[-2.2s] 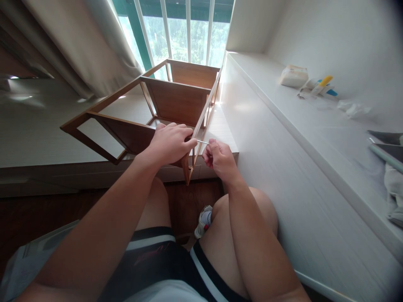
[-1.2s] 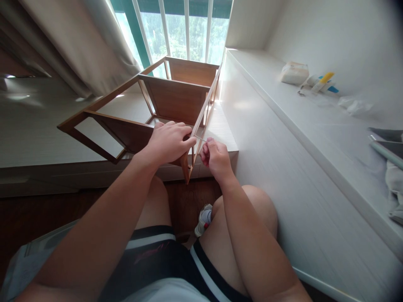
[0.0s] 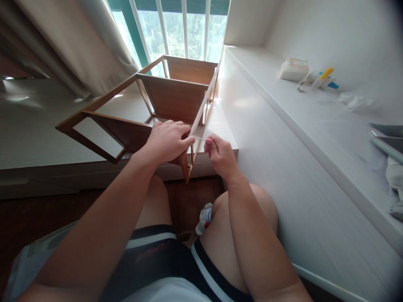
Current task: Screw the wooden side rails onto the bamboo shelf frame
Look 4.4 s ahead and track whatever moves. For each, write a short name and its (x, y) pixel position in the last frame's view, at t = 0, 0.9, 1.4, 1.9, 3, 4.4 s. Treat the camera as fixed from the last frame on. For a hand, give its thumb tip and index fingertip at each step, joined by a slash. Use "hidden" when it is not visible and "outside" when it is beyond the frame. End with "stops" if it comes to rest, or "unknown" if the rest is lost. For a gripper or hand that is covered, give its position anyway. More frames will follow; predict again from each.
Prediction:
right hand: (208, 139)/(208, 152) (209, 133)/(208, 154) (209, 133)/(209, 152) (210, 134)/(210, 151) (214, 130)/(212, 151) (209, 132)/(209, 152)

